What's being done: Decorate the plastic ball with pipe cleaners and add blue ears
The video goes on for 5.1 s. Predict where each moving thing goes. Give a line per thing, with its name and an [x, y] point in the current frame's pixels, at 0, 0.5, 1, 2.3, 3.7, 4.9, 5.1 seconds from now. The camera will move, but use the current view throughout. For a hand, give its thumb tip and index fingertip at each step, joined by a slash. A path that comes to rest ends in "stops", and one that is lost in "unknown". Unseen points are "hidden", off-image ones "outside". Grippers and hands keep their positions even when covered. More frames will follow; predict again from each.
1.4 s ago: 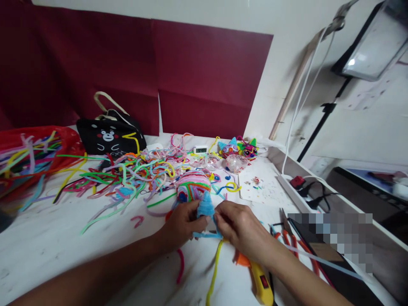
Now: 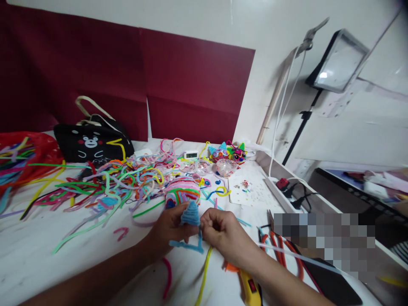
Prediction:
blue pipe cleaner ear: [191, 216] [189, 216] [189, 209] [190, 209] [196, 214] [200, 207] [199, 206]
left hand: [201, 230]/[194, 226] [198, 230]/[190, 229] [196, 223]/[190, 218] [194, 221]/[193, 233] [195, 224]/[198, 228] [199, 224]/[196, 234] [198, 223]/[196, 233]
right hand: [202, 230]/[205, 234] [200, 232]/[199, 236] [202, 228]/[201, 232] [201, 226]/[200, 234] [201, 226]/[201, 232] [205, 224]/[205, 222] [203, 219]/[203, 203]

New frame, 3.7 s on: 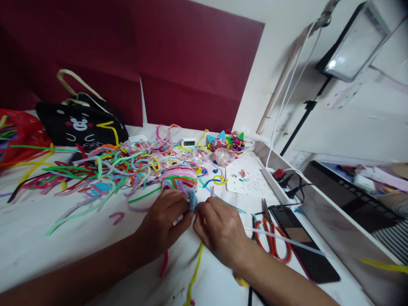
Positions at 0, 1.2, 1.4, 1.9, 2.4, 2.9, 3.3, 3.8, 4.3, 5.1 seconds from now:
blue pipe cleaner ear: [193, 201] [196, 194] [195, 193] [202, 197] [201, 198] [205, 190] [206, 191] [209, 191] [208, 192] [206, 196]
left hand: [191, 211]/[194, 215] [195, 210]/[192, 220] [194, 210]/[192, 219] [195, 213]/[189, 223] [192, 211]/[190, 218] [194, 207]/[193, 199] [190, 205]/[194, 203] [191, 204]/[194, 205] [194, 201]/[190, 213] [192, 201]/[193, 214]
right hand: [197, 213]/[196, 218] [201, 210]/[201, 209] [199, 206]/[200, 191] [198, 226]/[202, 204] [193, 219]/[201, 208] [198, 210]/[205, 197] [198, 211]/[203, 200] [204, 195]/[205, 198] [202, 198]/[206, 203] [199, 202]/[208, 207]

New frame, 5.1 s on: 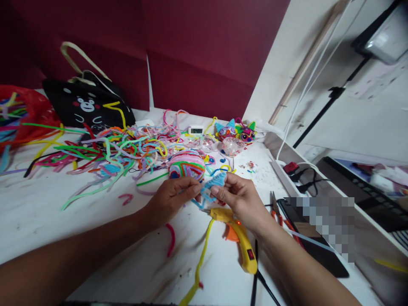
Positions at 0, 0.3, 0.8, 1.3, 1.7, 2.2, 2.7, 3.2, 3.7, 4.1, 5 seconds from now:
blue pipe cleaner ear: [216, 183] [218, 185] [217, 186] [217, 189] [216, 190] [207, 179] [204, 177] [202, 181] [201, 180] [192, 180] [191, 185]
left hand: [201, 187]/[201, 201] [202, 188]/[202, 200] [200, 193]/[205, 194] [198, 195]/[202, 198] [201, 193]/[197, 205] [202, 193]/[199, 199] [201, 196]/[200, 201] [201, 197]/[200, 203] [202, 187]/[194, 187] [203, 188]/[194, 188] [204, 199]/[197, 204]
right hand: [209, 189]/[217, 194] [205, 199]/[213, 185] [205, 198]/[213, 184] [202, 202]/[211, 186] [205, 202]/[210, 187] [207, 192]/[219, 174] [208, 198]/[203, 200] [209, 196]/[207, 201] [210, 189]/[210, 196] [208, 187]/[210, 196] [209, 191]/[211, 196]

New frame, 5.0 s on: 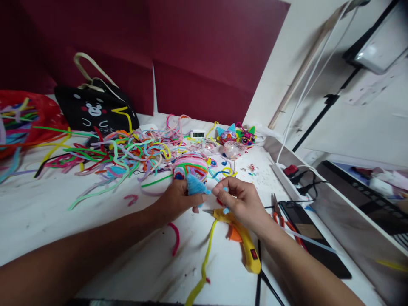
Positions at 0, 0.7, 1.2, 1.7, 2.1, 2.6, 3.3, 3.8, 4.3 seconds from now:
blue pipe cleaner ear: [196, 185] [197, 187] [196, 190] [201, 179] [202, 181] [204, 182] [198, 192] [201, 192] [195, 179]
left hand: [208, 198]/[201, 203] [212, 200]/[205, 205] [213, 205]/[203, 212] [205, 181]/[203, 191] [206, 183]/[202, 192] [204, 181]/[201, 177] [206, 189]/[202, 192] [206, 184]/[202, 186] [203, 186]/[197, 194]
right hand: [213, 190]/[215, 196] [214, 190]/[215, 195] [214, 196]/[211, 200] [218, 189]/[215, 188] [207, 201]/[203, 199] [212, 194]/[213, 198] [211, 194]/[210, 192] [208, 200]/[211, 201] [218, 187]/[217, 183]

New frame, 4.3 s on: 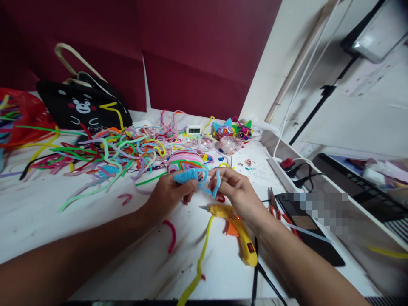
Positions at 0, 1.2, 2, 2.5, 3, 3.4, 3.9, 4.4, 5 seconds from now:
blue pipe cleaner ear: [190, 176] [190, 183] [190, 185] [189, 186] [188, 183] [187, 184] [188, 188] [192, 184] [194, 183]
left hand: [198, 182]/[192, 191] [203, 191]/[193, 201] [202, 191]/[192, 199] [201, 192]/[193, 200] [203, 188]/[198, 198] [200, 190]/[195, 198] [201, 195]/[195, 201] [203, 195]/[197, 188] [204, 194]/[198, 196]
right hand: [213, 183]/[212, 179] [207, 193]/[206, 194] [206, 194]/[206, 196] [210, 192]/[208, 197] [207, 193]/[207, 195] [205, 193]/[205, 193] [204, 195]/[206, 201] [208, 193]/[207, 196] [211, 194]/[209, 198]

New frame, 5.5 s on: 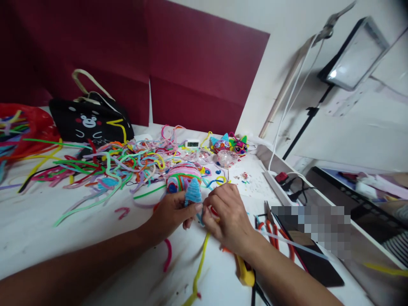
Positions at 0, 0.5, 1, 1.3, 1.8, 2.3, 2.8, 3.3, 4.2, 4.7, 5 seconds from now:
blue pipe cleaner ear: [194, 193] [191, 190] [199, 186] [199, 184] [190, 193] [191, 196] [194, 211] [192, 207] [195, 217] stops
left hand: [202, 206]/[194, 213] [203, 202]/[194, 213] [198, 194]/[198, 213] [197, 193]/[197, 215] [200, 203]/[193, 212] [200, 206]/[190, 217] [196, 211]/[200, 210] [199, 210]/[200, 206] [203, 205]/[199, 206] [199, 207]/[196, 211] [195, 209]/[195, 211]
right hand: [207, 206]/[206, 212] [206, 210]/[205, 210] [208, 202]/[209, 206] [207, 203]/[209, 204] [206, 204]/[205, 201] [208, 205]/[207, 205] [205, 211]/[207, 213] [207, 206]/[208, 209] [207, 205]/[205, 208] [206, 209]/[204, 212] [207, 214]/[205, 216]

